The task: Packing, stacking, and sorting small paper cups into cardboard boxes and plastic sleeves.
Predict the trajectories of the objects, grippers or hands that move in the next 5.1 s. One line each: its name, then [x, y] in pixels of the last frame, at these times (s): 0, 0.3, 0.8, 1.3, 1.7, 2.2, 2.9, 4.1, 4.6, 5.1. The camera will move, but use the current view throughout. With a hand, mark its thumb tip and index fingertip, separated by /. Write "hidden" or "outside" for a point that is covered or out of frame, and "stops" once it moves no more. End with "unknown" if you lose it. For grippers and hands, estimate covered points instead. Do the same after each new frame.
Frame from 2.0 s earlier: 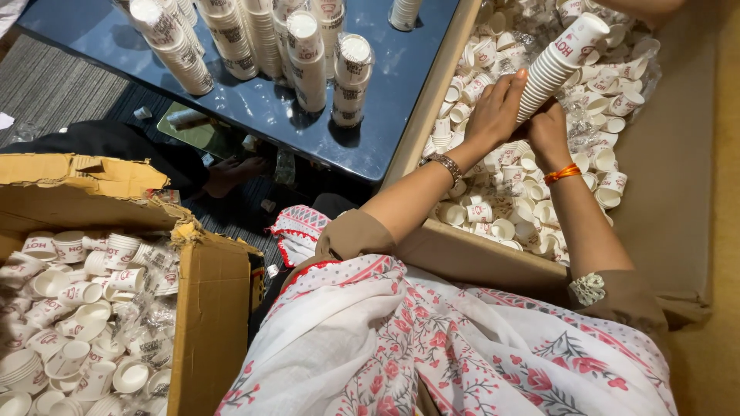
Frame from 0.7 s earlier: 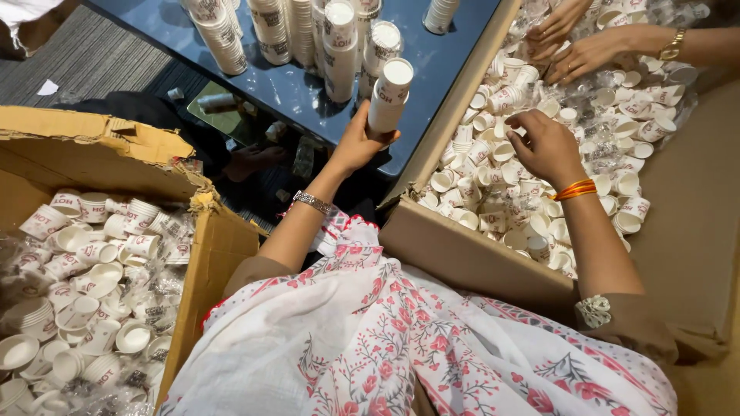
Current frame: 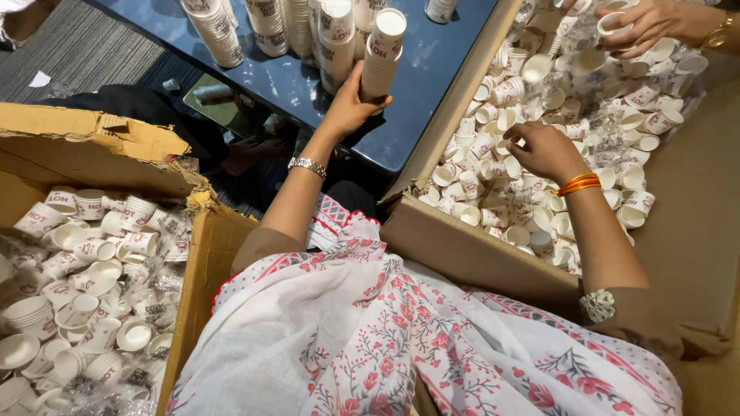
tall stack of white paper cups: [382, 55] [387, 74] [418, 87] stops
left hand: [393, 102]/[379, 62] [392, 120]/[383, 72] [398, 158]/[389, 128] [524, 186]/[557, 174] [500, 195]/[507, 183] [501, 186]/[510, 172] [537, 176]/[550, 161] [587, 96]/[601, 78] [575, 70]/[565, 60] [587, 77]/[574, 84]
right hand: [510, 147]/[510, 138] [516, 158]/[513, 147] [546, 166]/[547, 152] [549, 148]/[552, 135] [489, 90]/[488, 68] [473, 105]/[472, 101] [497, 80]/[503, 63] [606, 105]/[616, 91] [619, 113]/[615, 118] [660, 108]/[657, 111]

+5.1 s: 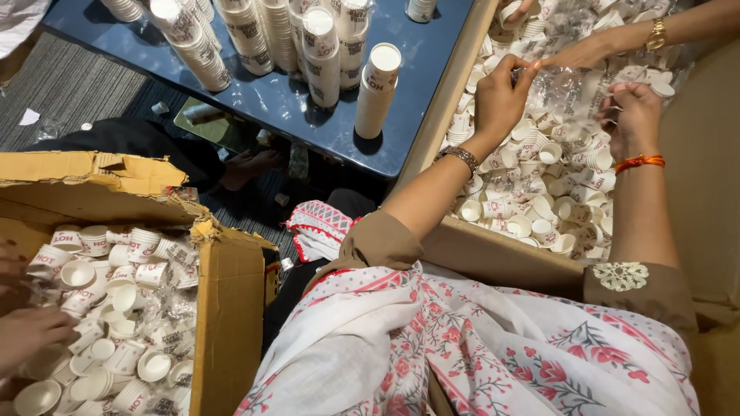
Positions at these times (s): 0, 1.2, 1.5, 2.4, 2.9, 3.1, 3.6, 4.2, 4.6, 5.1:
clear printed plastic sleeve: [570, 92] [584, 103] [593, 104] [596, 97] [596, 88] [595, 86] [593, 92] [612, 71] [567, 89] [455, 178]
left hand: [538, 63]/[527, 71] [544, 103]/[522, 99] [535, 96]/[520, 98] [537, 95]/[503, 84] [534, 83]/[529, 99] [529, 77]/[529, 88] [536, 74]/[527, 84] [507, 50]/[514, 70] [539, 85]/[533, 72] [489, 116]/[489, 86]
right hand: [616, 85]/[614, 89] [639, 74]/[634, 75] [670, 75]/[665, 82] [678, 76]/[668, 86] [684, 77]/[666, 94] [680, 80]/[664, 92] [664, 79]/[645, 98] [694, 84]/[673, 91] [615, 71]/[607, 97] [492, 92]/[472, 92]

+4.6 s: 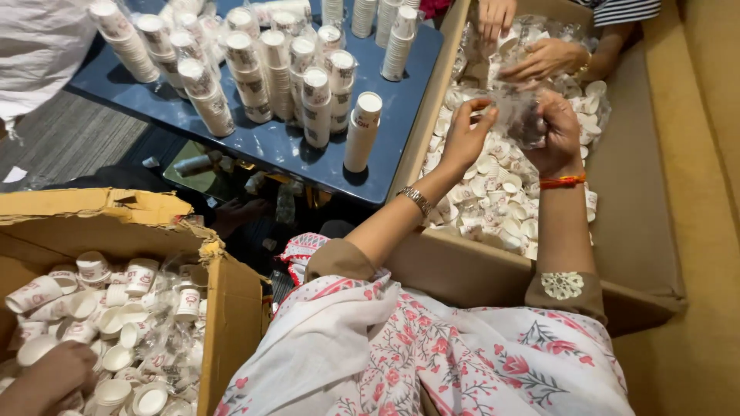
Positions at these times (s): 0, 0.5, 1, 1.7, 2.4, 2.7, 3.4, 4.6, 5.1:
tall stack of white paper cups: [362, 132] [362, 132] [362, 132] [362, 132] [353, 122] [349, 135] [345, 201] [327, 185] [283, 131]
clear printed plastic sleeve: [517, 116] [434, 190] [414, 132] [338, 104] [351, 110] [343, 125] [341, 201] [325, 186] [282, 132]
left hand: [495, 115]/[490, 106] [458, 137]/[455, 115] [342, 93]/[344, 98] [320, 128]/[322, 138] [322, 136]/[322, 145] [311, 124]/[319, 132] [326, 144]/[334, 144] [314, 161]/[301, 136] [310, 150]/[272, 142]
right hand: [548, 98]/[546, 117] [458, 114]/[443, 116] [360, 88]/[355, 89] [352, 124]/[346, 121] [346, 140]/[340, 139] [347, 121]/[342, 119] [334, 136]/[329, 136] [327, 138]/[324, 124] [331, 153]/[336, 133]

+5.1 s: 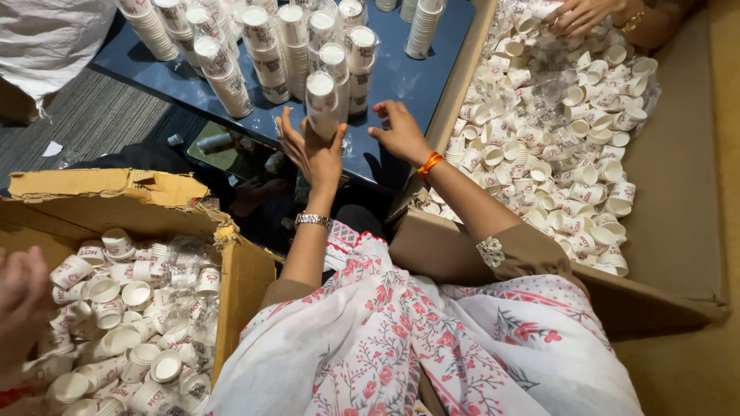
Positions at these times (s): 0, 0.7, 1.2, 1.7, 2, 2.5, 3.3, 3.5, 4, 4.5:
tall stack of white paper cups: [323, 106] [335, 85] stops
clear printed plastic sleeve: [323, 106] [335, 85] stops
small white paper cup: hidden hidden hidden hidden [548, 173] [604, 154] [571, 165] [581, 170] [543, 134] [548, 137]
small white paper cup: hidden hidden hidden hidden hidden [549, 141] [566, 165] [578, 169] [543, 131] [549, 135]
left hand: [349, 126]/[311, 117] [533, 121]/[542, 79] [492, 212]/[495, 203] [506, 211]/[522, 185] [529, 189]/[542, 158] [561, 162]/[548, 126] [570, 181]/[575, 141] [574, 183]/[586, 147] [565, 132]/[542, 125] [560, 142]/[546, 122]
right hand: [368, 130]/[375, 111] [516, 141]/[519, 129] [487, 229]/[493, 212] [501, 219]/[505, 209] [539, 188]/[536, 175] [598, 152]/[595, 150] [584, 139]/[563, 145] [595, 147]/[585, 150] [521, 197]/[530, 177] [466, 167]/[463, 152]

